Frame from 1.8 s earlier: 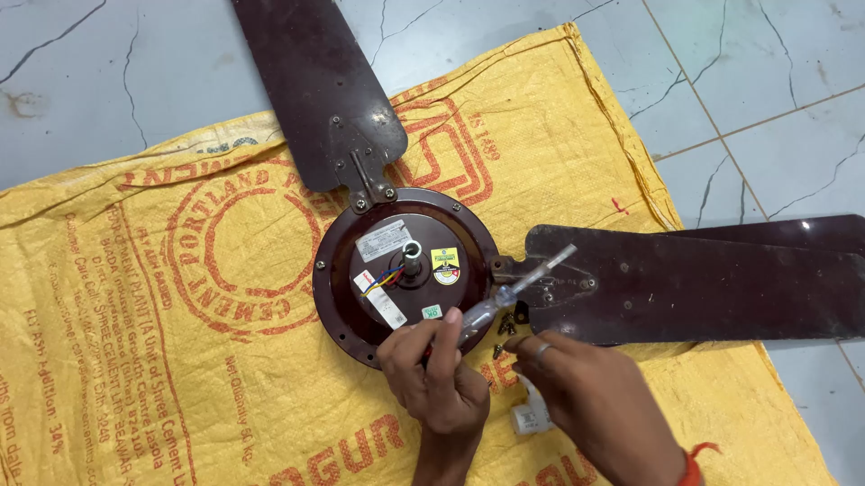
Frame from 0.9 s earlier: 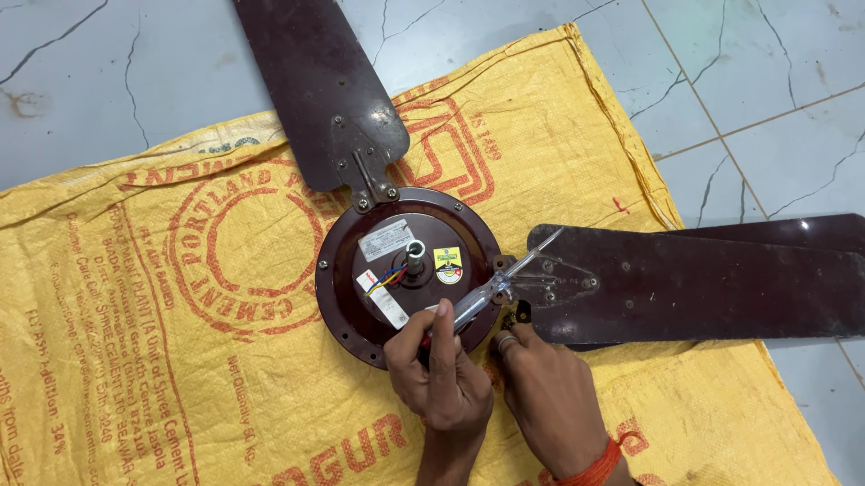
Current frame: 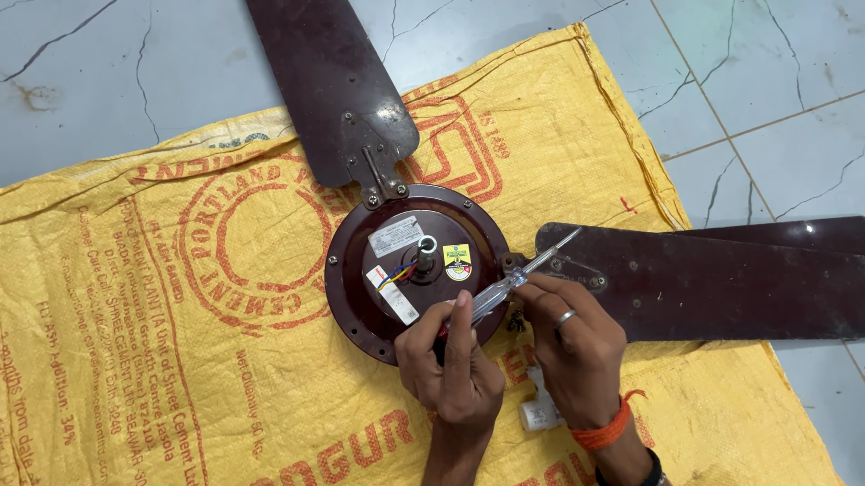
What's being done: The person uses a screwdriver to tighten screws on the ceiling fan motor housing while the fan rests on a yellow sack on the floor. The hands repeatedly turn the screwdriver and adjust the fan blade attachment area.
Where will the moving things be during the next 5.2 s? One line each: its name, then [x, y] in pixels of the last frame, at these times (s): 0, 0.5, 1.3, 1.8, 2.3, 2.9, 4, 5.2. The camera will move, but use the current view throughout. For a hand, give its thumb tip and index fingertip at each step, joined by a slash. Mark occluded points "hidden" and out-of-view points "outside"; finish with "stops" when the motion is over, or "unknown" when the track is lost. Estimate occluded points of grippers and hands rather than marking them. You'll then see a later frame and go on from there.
right hand: [530, 302]/[522, 285] [521, 304]/[515, 289] [515, 313]/[510, 298] [518, 310]/[509, 296] [517, 313]/[508, 294] [517, 313]/[510, 298] stops

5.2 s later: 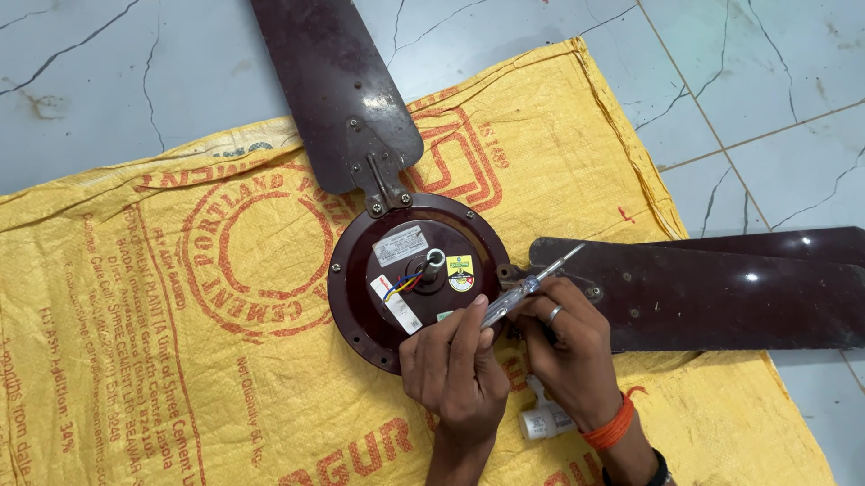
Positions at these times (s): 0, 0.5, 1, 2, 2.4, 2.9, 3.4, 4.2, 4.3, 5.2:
clear screwdriver with red cap: [522, 290] [537, 306] [593, 319] [581, 310] [584, 310] [580, 314] [583, 309] [538, 250] [533, 253] [556, 266]
left hand: [483, 321]/[477, 298] [508, 329]/[509, 311] [498, 322]/[499, 283] [499, 313]/[499, 280] [499, 316]/[501, 284] [495, 314]/[496, 283] [505, 309]/[511, 291] [504, 299]/[503, 297] stops
right hand: [521, 316]/[517, 306] [530, 304]/[538, 257] [565, 289]/[552, 260] [527, 307]/[530, 290] [529, 306]/[539, 284] [527, 307]/[541, 296] [529, 306]/[540, 295] [507, 280]/[524, 290] [504, 283]/[513, 284] [514, 294]/[522, 255]

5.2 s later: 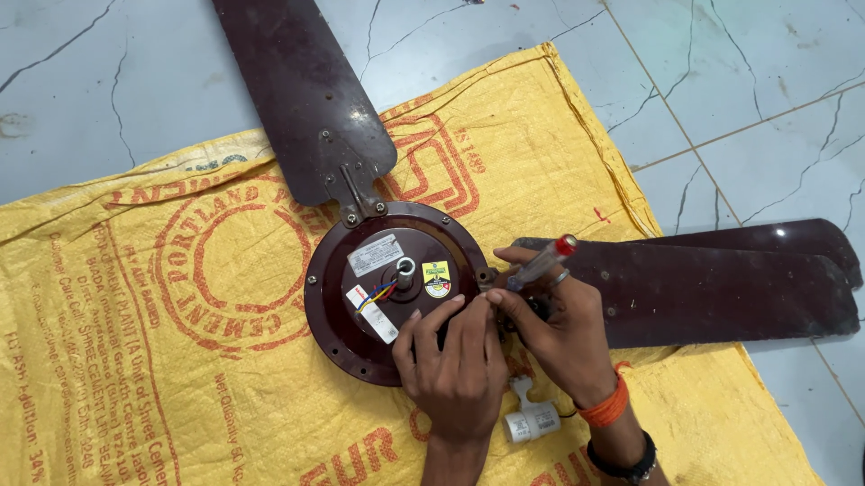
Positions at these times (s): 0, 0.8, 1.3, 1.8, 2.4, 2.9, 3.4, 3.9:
clear screwdriver with red cap: [534, 267] [544, 267] [536, 271] [536, 272] [541, 279] [543, 283] [542, 288] [549, 284]
left hand: [485, 306]/[480, 298] [487, 311]/[473, 284] [486, 311]/[475, 281] stops
right hand: [494, 297]/[500, 258] [516, 292]/[583, 215] [517, 297]/[565, 225] [515, 295]/[564, 230] [523, 297]/[559, 240] [517, 299]/[561, 242] [523, 297]/[560, 254] [534, 294]/[558, 235]

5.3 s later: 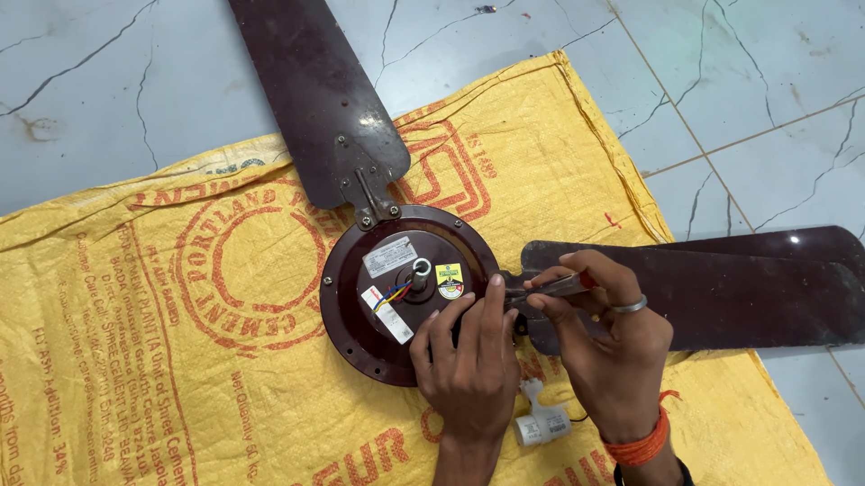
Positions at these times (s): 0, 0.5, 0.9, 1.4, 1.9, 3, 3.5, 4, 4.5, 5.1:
clear screwdriver with red cap: [556, 286] [568, 278] [560, 280] [572, 277] [531, 293] [519, 301] stops
dark maroon fan blade: [696, 298] [696, 298] [696, 298] [696, 298] [691, 296] [691, 329] [691, 325] [687, 316] [687, 309] [686, 307]
left hand: [512, 311]/[495, 281] [512, 310]/[494, 280] [510, 309]/[490, 280] [508, 308]/[486, 276] [498, 315]/[500, 272] [491, 329]/[495, 277] [479, 329]/[486, 279] stops
right hand: [540, 297]/[565, 255] [553, 285]/[591, 226] [543, 282]/[564, 251] [550, 275]/[584, 243] [520, 321]/[509, 264] [510, 319]/[511, 273] [515, 319]/[509, 267] [527, 319]/[509, 266] [525, 316]/[505, 265] [530, 323]/[504, 263]

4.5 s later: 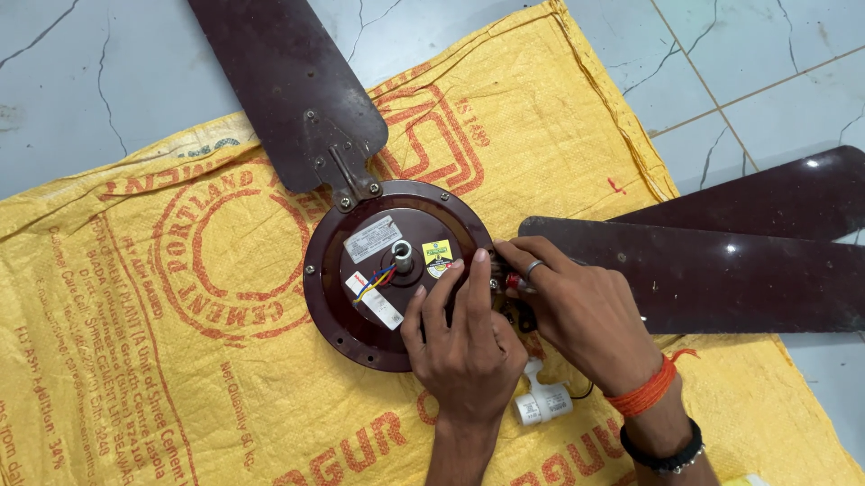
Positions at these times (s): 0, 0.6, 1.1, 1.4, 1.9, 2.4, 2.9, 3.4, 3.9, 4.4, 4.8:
clear screwdriver with red cap: [515, 282] [513, 283] [513, 282] [513, 282] [515, 283] [553, 264] [563, 258] [555, 259] [553, 260] [552, 263] [554, 267]
left hand: [471, 306]/[478, 254] [471, 306]/[480, 253] [471, 304]/[480, 252] [471, 306]/[479, 254] [471, 307]/[479, 255] [477, 305]/[485, 257] [474, 298]/[475, 254] [494, 287]/[482, 255] stops
right hand: [523, 293]/[500, 240] [529, 299]/[499, 238] [530, 299]/[500, 241] [530, 300]/[498, 236] [530, 299]/[498, 237] [545, 259]/[536, 226] [561, 261]/[586, 210] [543, 266]/[572, 215] [537, 269]/[573, 216] [533, 272]/[574, 217] [527, 278]/[577, 221]

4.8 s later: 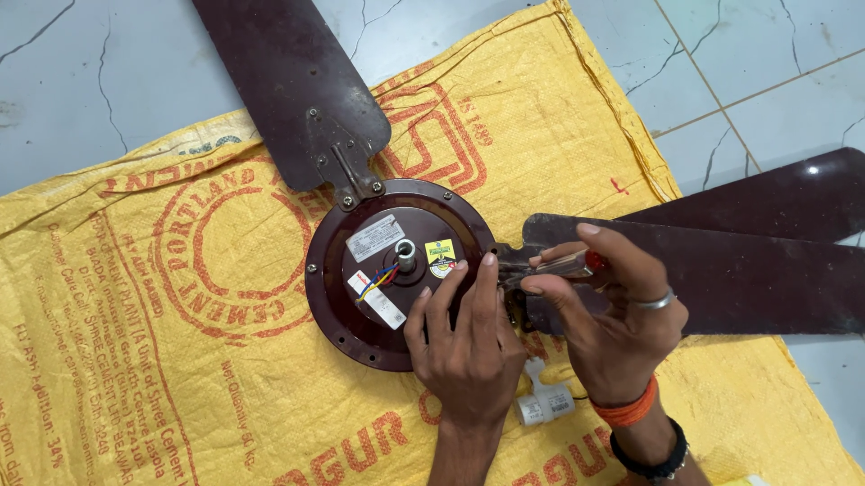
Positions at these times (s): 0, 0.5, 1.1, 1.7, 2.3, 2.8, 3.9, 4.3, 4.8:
clear screwdriver with red cap: [558, 267] [551, 254] [552, 257] [545, 264] [542, 277] [552, 269] [546, 263] [547, 268] [542, 261]
right hand: [531, 278]/[583, 221] [535, 269]/[561, 216] [523, 272]/[567, 218] [525, 276]/[548, 232] [535, 288]/[538, 247] [540, 280]/[556, 226] [528, 274]/[555, 222] [527, 278]/[551, 239] [518, 283]/[536, 225]

